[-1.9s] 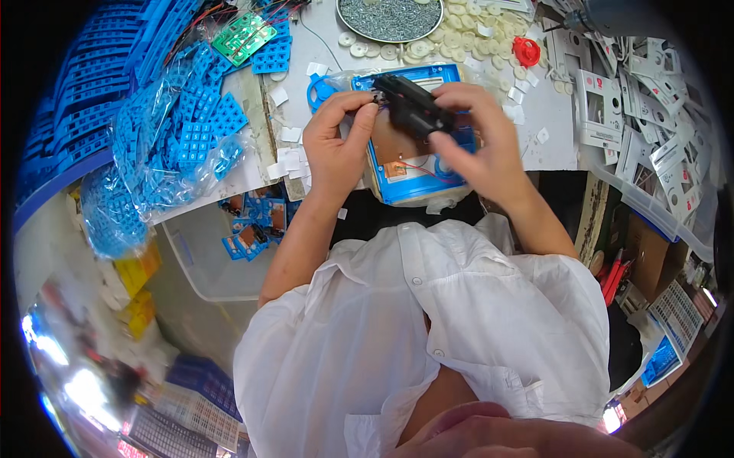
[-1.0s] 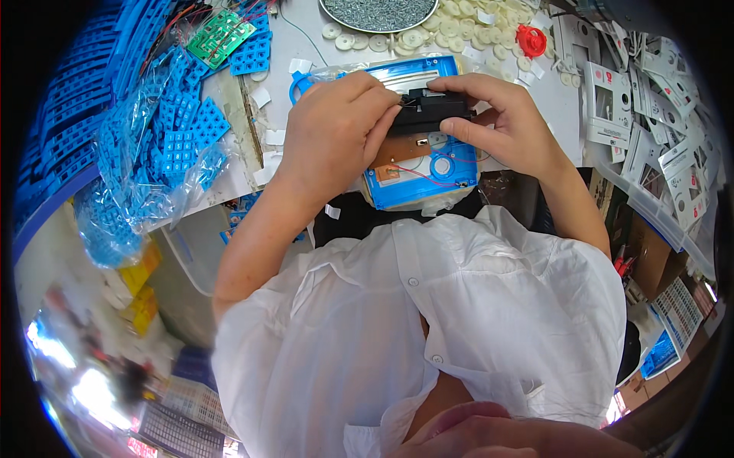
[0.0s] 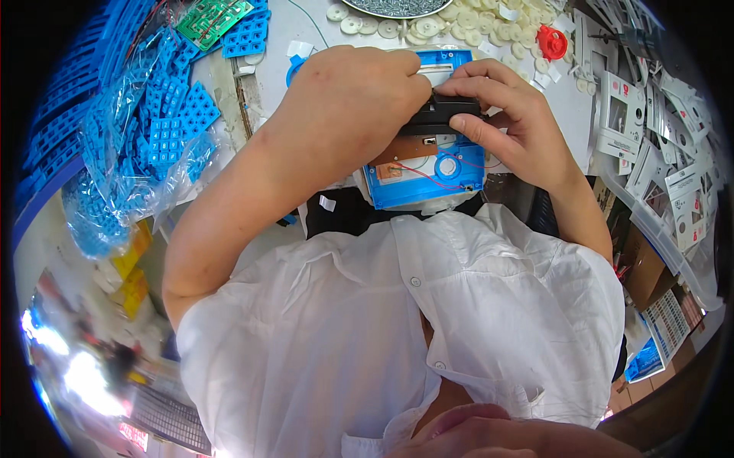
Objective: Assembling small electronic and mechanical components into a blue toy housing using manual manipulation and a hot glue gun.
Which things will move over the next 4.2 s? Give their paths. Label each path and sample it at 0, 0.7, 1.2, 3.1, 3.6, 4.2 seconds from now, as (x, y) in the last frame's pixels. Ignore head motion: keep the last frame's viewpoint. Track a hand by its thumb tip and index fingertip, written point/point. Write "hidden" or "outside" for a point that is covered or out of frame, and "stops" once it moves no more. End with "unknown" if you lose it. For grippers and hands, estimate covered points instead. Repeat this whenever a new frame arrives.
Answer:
black plastic roller mechanism: (434, 114) (432, 115) (429, 119) (424, 128) stops
left hand: (400, 108)/(403, 96) (394, 110)/(400, 103) (399, 104)/(400, 97) (390, 112)/(379, 104) (389, 111)/(381, 104) (404, 100)/(390, 95)
right hand: (459, 121)/(447, 95) (456, 123)/(441, 94) (456, 121)/(433, 101) (452, 130)/(424, 104) (451, 132)/(423, 114) (453, 130)/(423, 105)

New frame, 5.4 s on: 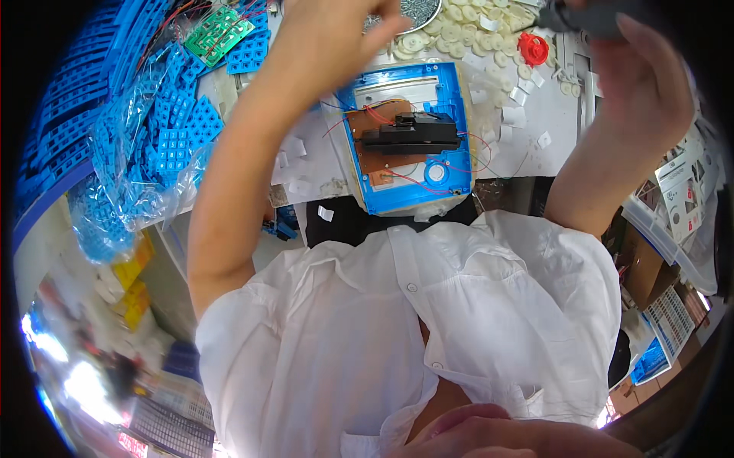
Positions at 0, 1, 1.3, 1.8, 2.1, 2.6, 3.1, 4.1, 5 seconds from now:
black plastic roller mechanism: (411, 135) (416, 138) (412, 134) (410, 137) (411, 137) (406, 135) (411, 107) (398, 86) (396, 88)
gray electric screwdriver: (602, 17) (624, 178) (620, 164) (593, 164) (599, 167) (583, 184) (653, 57) (648, 48) hidden
left hand: (399, 25)/(382, 30) (405, 130)/(405, 129) (408, 144)/(401, 123) (397, 162)/(390, 127) (398, 160)/(395, 127) (405, 157)/(392, 130) (394, 129)/(379, 99) (366, 149)/(379, 131) (365, 153)/(378, 129)

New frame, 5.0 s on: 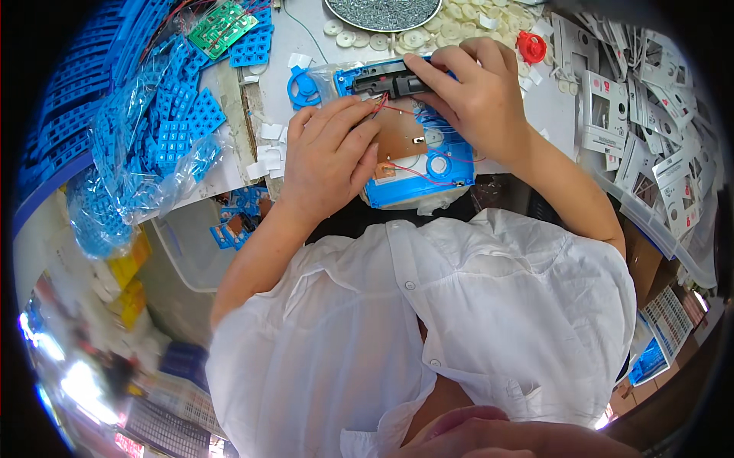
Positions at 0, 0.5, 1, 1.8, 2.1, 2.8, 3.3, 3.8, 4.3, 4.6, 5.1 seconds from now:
black plastic roller mechanism: (396, 81) (398, 79) (398, 79) (398, 79) (398, 79) (398, 79) (410, 76) (422, 74) (414, 75) (417, 76) (290, 134)
blue toy housing with brown circuit board: (407, 135) (407, 135) (407, 135) (407, 135) (407, 135) (407, 135) (407, 135) (407, 135) (407, 135) (407, 135) (370, 159)
gray electric screwdriver: hidden hidden hidden (564, 17) (570, 18) (639, 79) (642, 101) (641, 96) (572, 31) (555, 30) (638, 26)
left hand: (365, 146)/(378, 121) outside outside outside (413, 17)/(402, 8) (435, 72)/(428, 61) (429, 70)/(433, 68) (430, 80)/(424, 65) (415, 93)/(411, 76) (420, 95)/(411, 79) (308, 152)/(274, 113)

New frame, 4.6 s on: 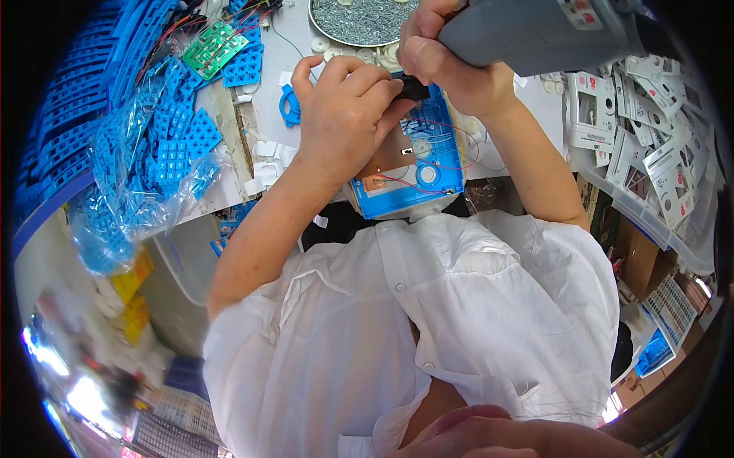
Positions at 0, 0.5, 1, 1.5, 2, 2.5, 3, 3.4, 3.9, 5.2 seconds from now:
black plastic roller mechanism: (401, 88) (282, 153) hidden hidden hidden hidden hidden hidden hidden hidden
blue toy housing with brown circuit board: (400, 144) (352, 176) (230, 281) (254, 246) stops
gray electric screwdriver: (533, 31) (618, 17) stops
round blue plastic dial: hidden hidden hidden hidden (446, 142) (420, 134) (425, 129) (417, 145) stops
left hand: (405, 107)/(395, 92) (300, 170)/(264, 136) (230, 278)/(234, 275) (209, 263)/(207, 266) (224, 237)/(207, 224) (382, 166)/(396, 150) (369, 162)/(380, 146) (371, 166)/(382, 151) (399, 184)/(412, 153) unknown

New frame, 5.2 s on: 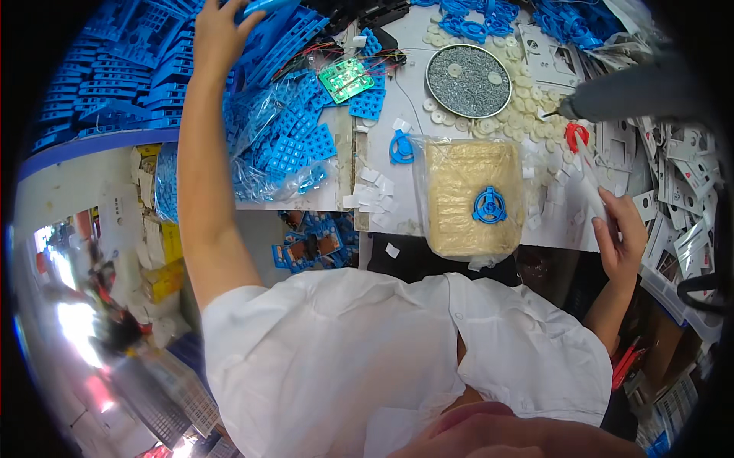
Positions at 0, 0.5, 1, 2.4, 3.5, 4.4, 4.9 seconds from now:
blue front panel with keypad holes: (264, 7) (391, 163) (396, 124) (415, 171) (448, 200) (447, 203) (438, 208)
white faceplate with red markings: (593, 183) (569, 194) (559, 188) (469, 178) (451, 218) (444, 223) (432, 228)
left hand: (254, 14)/(244, 8) (341, 196)/(337, 166) (355, 154)/(323, 118) (412, 207)/(399, 174) (402, 210)/(412, 178) (407, 232)/(406, 189) (397, 222)/(382, 178)
right hand: (597, 220)/(603, 192) (572, 247)/(572, 214) (563, 236)/(560, 208) (447, 227)/(441, 177) (491, 234)/(490, 207) (484, 238)/(494, 203) (470, 249)/(476, 211)

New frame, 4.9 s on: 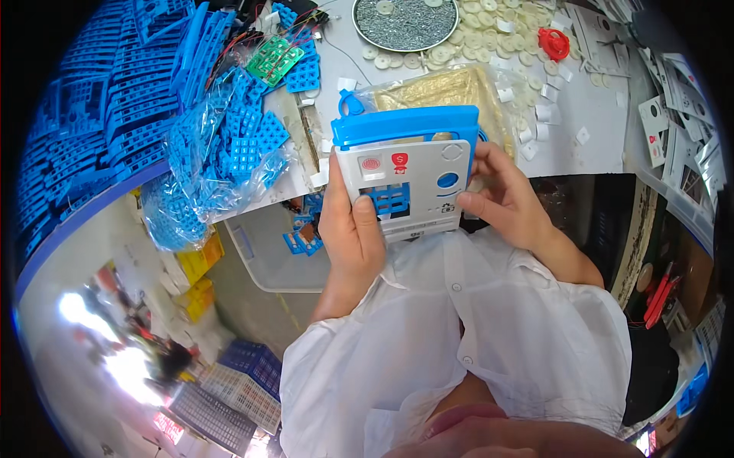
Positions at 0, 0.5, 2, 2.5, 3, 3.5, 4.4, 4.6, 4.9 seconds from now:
blue front panel with keypad holes: (406, 164) (408, 164) (410, 163) (416, 170) (416, 176) (417, 168) (414, 169) (408, 158) (412, 158)
white faceplate with red markings: (405, 188) (400, 187) (409, 185) (412, 190) (414, 196) (417, 187) (418, 187) (410, 171) (414, 170)
left hand: (361, 193)/(335, 150) (356, 193)/(343, 152) (357, 195)/(336, 153) (366, 200)/(338, 160) (371, 210)/(341, 165) (350, 191)/(360, 156) (324, 182)/(379, 145) (329, 165)/(380, 129) (326, 154)/(389, 121)
right hand: (458, 200)/(454, 154) (459, 198)/(455, 152) (458, 182)/(451, 150) (461, 181)/(451, 154) (469, 184)/(455, 148) (462, 180)/(448, 148) (454, 162)/(464, 111) (453, 198)/(453, 159) (444, 239)/(416, 214)

